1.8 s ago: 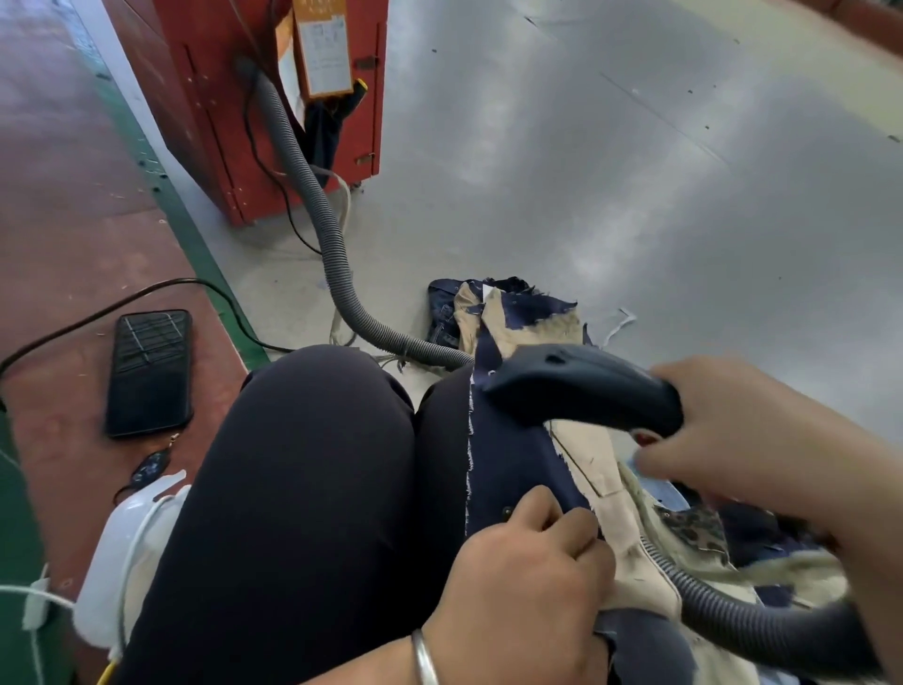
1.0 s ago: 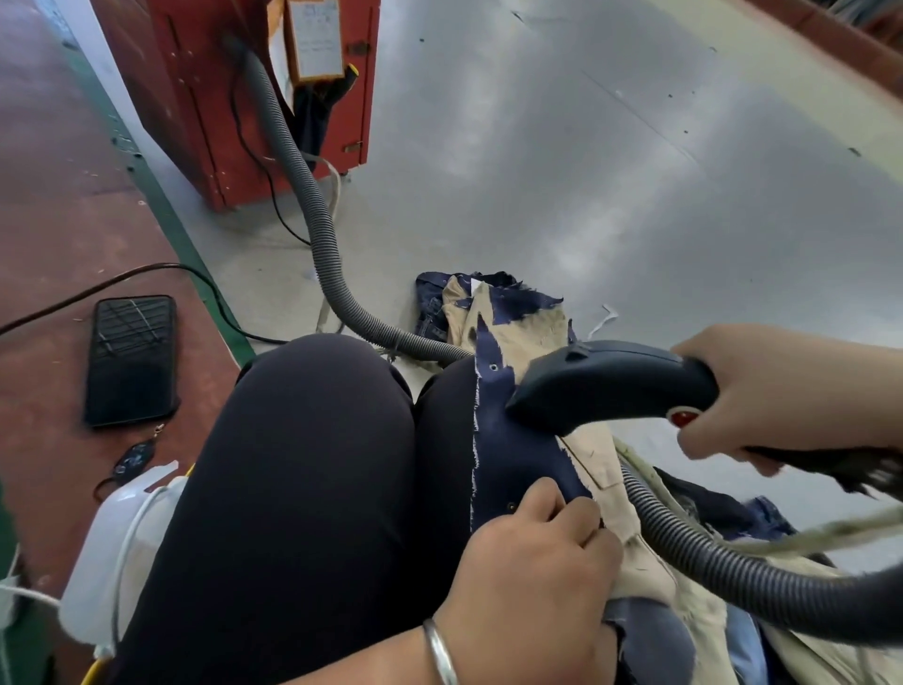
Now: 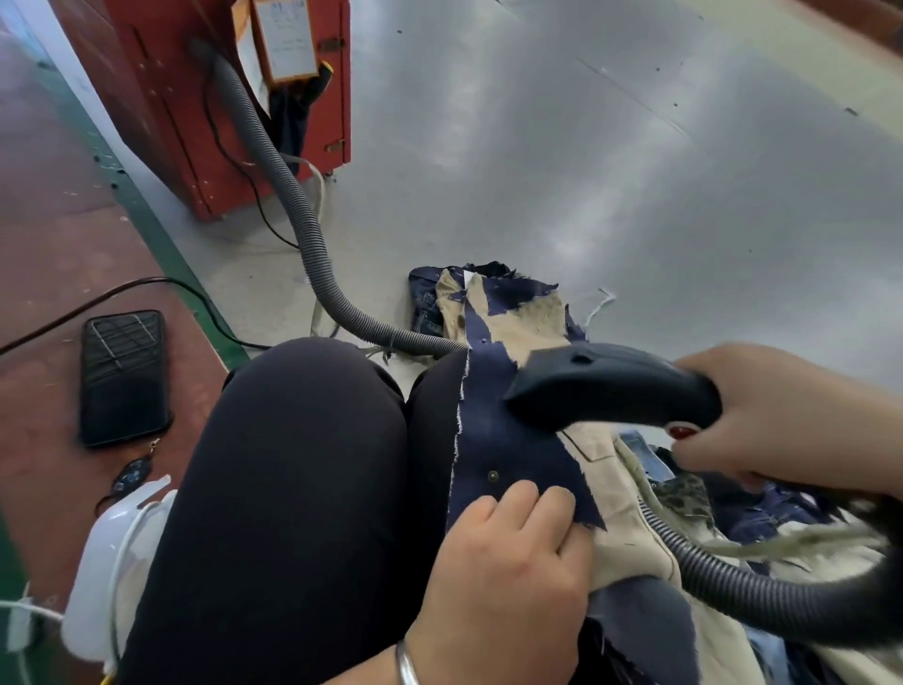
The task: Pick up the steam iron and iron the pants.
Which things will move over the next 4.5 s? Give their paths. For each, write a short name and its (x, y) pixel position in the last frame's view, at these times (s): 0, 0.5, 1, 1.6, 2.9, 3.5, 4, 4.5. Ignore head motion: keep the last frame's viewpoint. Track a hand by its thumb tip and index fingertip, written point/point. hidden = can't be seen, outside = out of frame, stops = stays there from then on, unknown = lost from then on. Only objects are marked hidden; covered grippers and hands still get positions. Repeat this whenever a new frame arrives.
black handheld steam iron with hose: (621, 387) (691, 252) (622, 399) (658, 357) (720, 321) (708, 314) (699, 309) (680, 375)
khaki short pants with navy trim: (564, 487) (563, 470) (573, 489) (550, 472) (535, 462) (543, 470) (550, 477) (576, 511)
left hand: (547, 561)/(553, 572) (508, 527)/(514, 529) (501, 564)/(511, 578) (430, 488)/(449, 466) (574, 529)/(549, 546) unknown
right hand: (672, 458)/(669, 437) (712, 342)/(725, 325) (671, 473)/(646, 444) (697, 449)/(661, 393) (770, 416)/(773, 367) unknown

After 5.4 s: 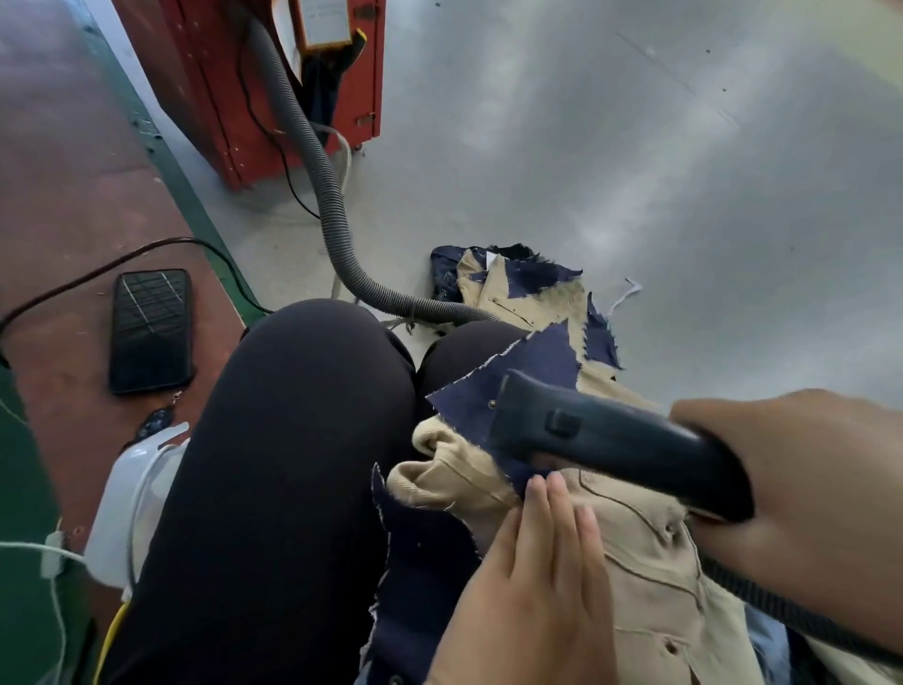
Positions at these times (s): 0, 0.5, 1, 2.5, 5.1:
black handheld steam iron with hose: (628, 442) (521, 265) (617, 372) hidden hidden
khaki short pants with navy trim: (578, 494) (562, 480) (555, 480) (542, 486) (523, 449)
left hand: (557, 640)/(552, 555) (594, 602)/(542, 500) (575, 494)/(561, 403) (558, 542)/(542, 504) (551, 456)/(517, 354)
right hand: (647, 516)/(666, 490) (556, 333)/(582, 298) (663, 436)/(680, 418) unknown

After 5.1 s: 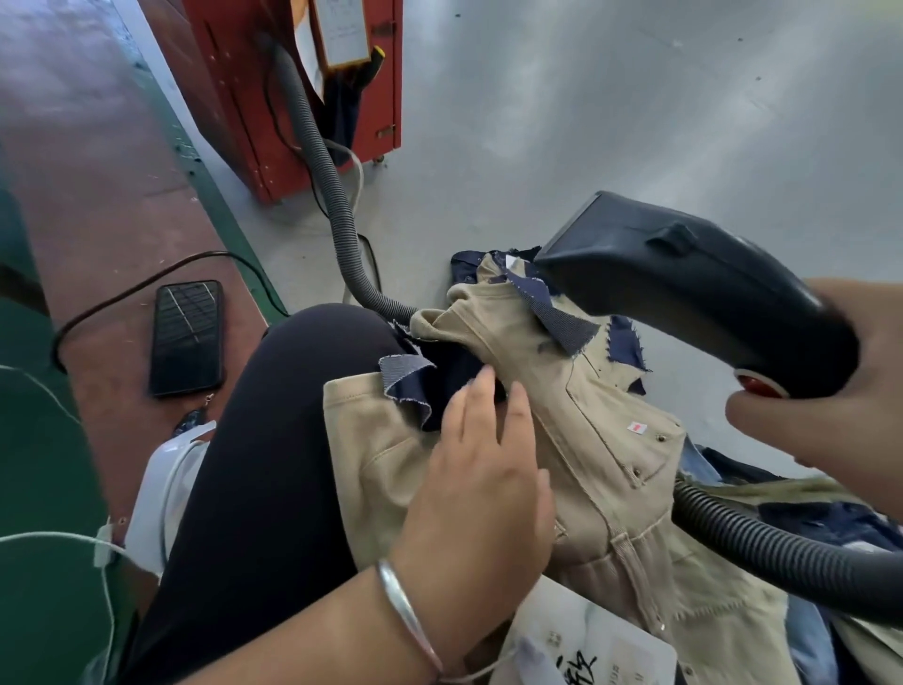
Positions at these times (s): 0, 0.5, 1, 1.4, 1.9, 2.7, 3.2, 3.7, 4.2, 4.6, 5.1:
black handheld steam iron with hose: hidden (689, 313) (534, 282) (618, 264) (583, 211) (617, 227) (702, 366) (653, 191) (769, 304) (779, 324) (761, 368)
khaki short pants with navy trim: (522, 445) (517, 438) (508, 444) (512, 439) (504, 436) (513, 437) (507, 434) (507, 435) (504, 433) (506, 448) (515, 428)
left hand: (550, 451)/(516, 352) (582, 476)/(544, 384) (584, 477)/(537, 411) (588, 490)/(533, 410) (583, 479)/(529, 412) (579, 487)/(551, 430) (577, 484)/(552, 426) (578, 485)/(554, 430) (590, 504)/(597, 456) (638, 615)/(648, 616) (557, 562)/(587, 513)

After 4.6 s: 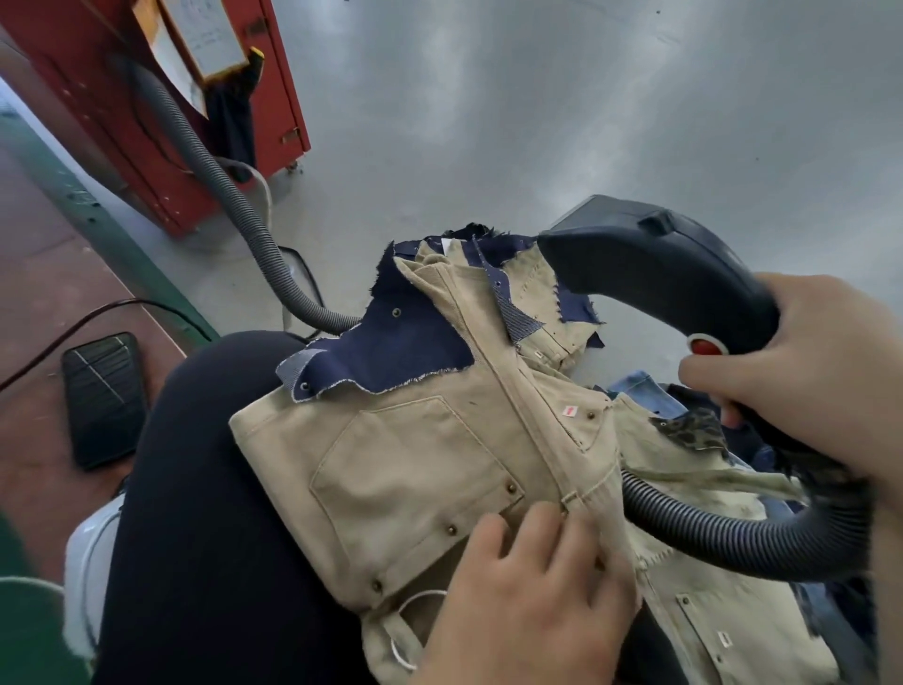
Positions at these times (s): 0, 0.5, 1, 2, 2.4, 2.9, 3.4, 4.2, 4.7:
black handheld steam iron with hose: (666, 264) (644, 316) (525, 321) (622, 317) (499, 305) (644, 271) (684, 179) (652, 390) (572, 266)
khaki short pants with navy trim: (437, 445) (434, 426) (430, 423) (411, 402) (411, 411) (431, 392) (344, 486) (339, 462) (331, 462)
left hand: (587, 583)/(600, 580) (490, 556)/(525, 493) (507, 517)/(510, 501) (488, 472)/(503, 435) (495, 497)/(503, 511) (335, 504)/(396, 466) (201, 666)/outside (542, 508)/(543, 511) (543, 504)/(547, 488)
right hand: (689, 373)/(703, 356) (667, 437)/(649, 371) (559, 394)/(571, 374) (671, 434)/(643, 373) (542, 365)/(545, 349) (676, 370)/(688, 354) (707, 278)/(714, 250) (681, 509)/(647, 425) (598, 335)/(600, 320)

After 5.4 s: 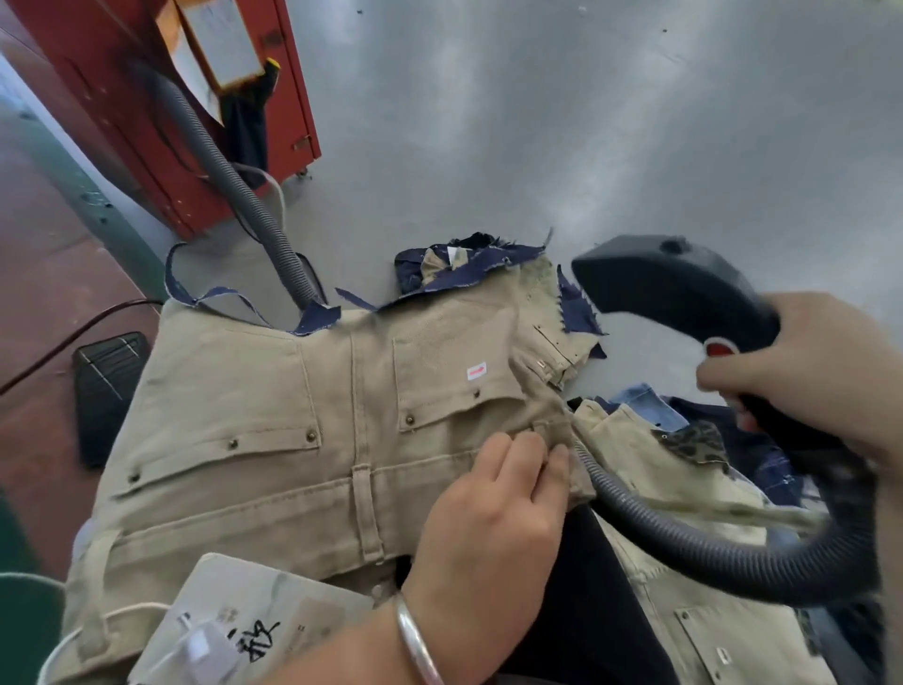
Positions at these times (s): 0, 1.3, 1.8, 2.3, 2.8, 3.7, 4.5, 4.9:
black handheld steam iron with hose: (684, 282) (499, 426) (461, 232) (432, 364) (709, 330) (688, 285) (571, 317) (652, 362)
left hand: (533, 494)/(554, 447) (540, 568)/(555, 567) (544, 583)/(560, 526) (543, 565)/(559, 524) (485, 470)/(501, 433) (513, 499)/(523, 472) (509, 502)/(528, 469) (507, 503)/(524, 475)
right hand: (706, 380)/(719, 366) (549, 467)/(549, 443) (503, 307)/(520, 290) (486, 393)/(488, 376) (740, 451)/(714, 377) (696, 388)/(701, 371) (594, 374)/(595, 355) (671, 443)/(684, 432)

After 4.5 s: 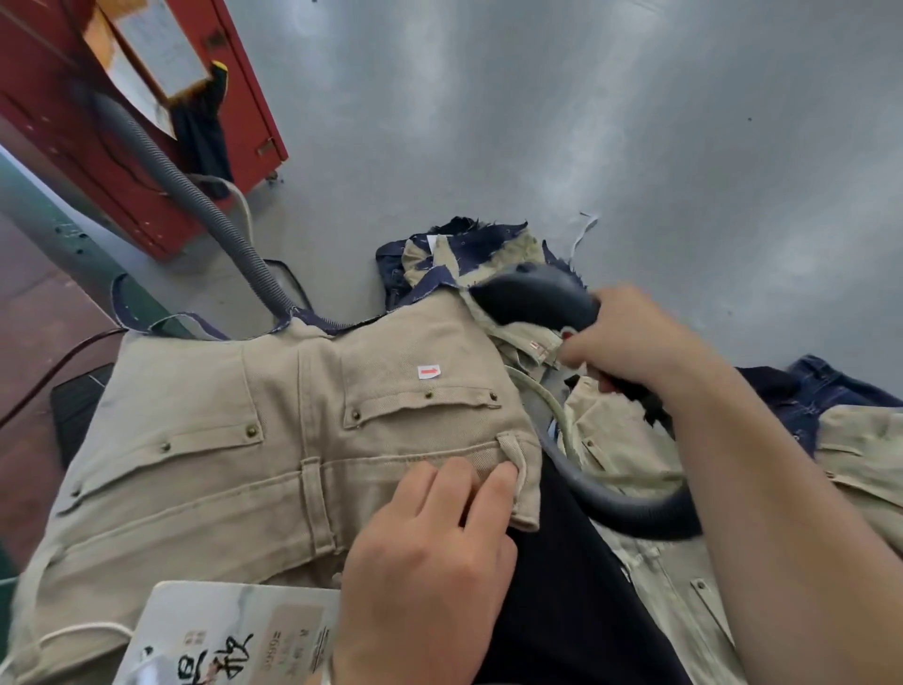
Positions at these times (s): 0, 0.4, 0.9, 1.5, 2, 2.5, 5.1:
black handheld steam iron with hose: (543, 299) (625, 342) (638, 257) (740, 271) (627, 318) (443, 259) hidden
khaki short pants with navy trim: (303, 459) (304, 459) (295, 469) (296, 502) (302, 501) (298, 497) hidden
left hand: (482, 508)/(502, 470) (479, 511)/(498, 477) (486, 610)/(507, 603) (567, 496)/(529, 391) (540, 532)/(503, 447) (542, 534)/(498, 455) unknown
right hand: (573, 357)/(573, 337) (652, 426)/(664, 414) (643, 331)/(652, 320) (801, 426)/(814, 420) (696, 424)/(655, 360) (495, 299)/(490, 287) unknown

